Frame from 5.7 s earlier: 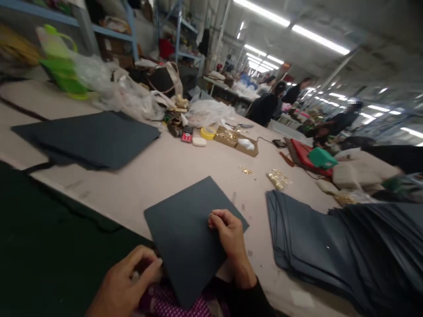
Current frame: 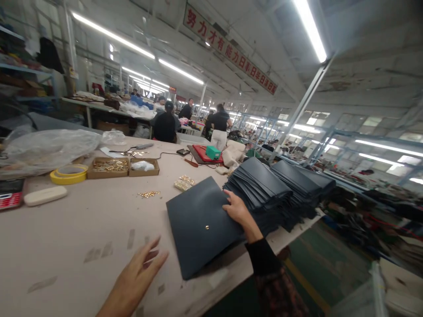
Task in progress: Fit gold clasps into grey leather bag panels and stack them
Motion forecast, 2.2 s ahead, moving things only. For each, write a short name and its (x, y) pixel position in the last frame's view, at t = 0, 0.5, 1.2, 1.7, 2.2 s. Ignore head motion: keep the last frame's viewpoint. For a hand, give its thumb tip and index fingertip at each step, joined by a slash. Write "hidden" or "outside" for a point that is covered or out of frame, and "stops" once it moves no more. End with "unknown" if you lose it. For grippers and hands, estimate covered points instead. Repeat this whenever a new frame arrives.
grey leather bag panel: (202, 225) (209, 224) (211, 220) stops
stack of grey leather panels: (208, 257) (208, 257) (211, 220) stops
left hand: (163, 250)/(160, 238) (188, 216)/(185, 220) (200, 214)/(200, 218) (205, 217)/(201, 215) (206, 212)/(205, 214)
right hand: (225, 208)/(223, 191) (232, 214)/(232, 208) (228, 213)/(227, 209) stops

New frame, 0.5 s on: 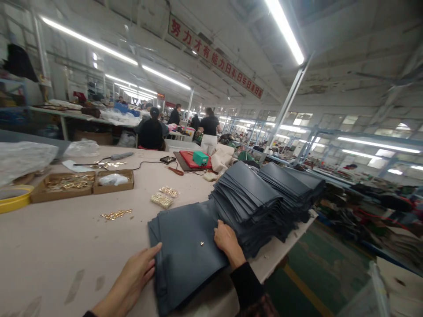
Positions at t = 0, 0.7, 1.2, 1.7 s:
stack of grey leather panels: (185, 255) (190, 244) stops
left hand: (161, 241)/(159, 246) (178, 236)/(179, 240) (183, 239)/(180, 236) (184, 233)/(184, 235)

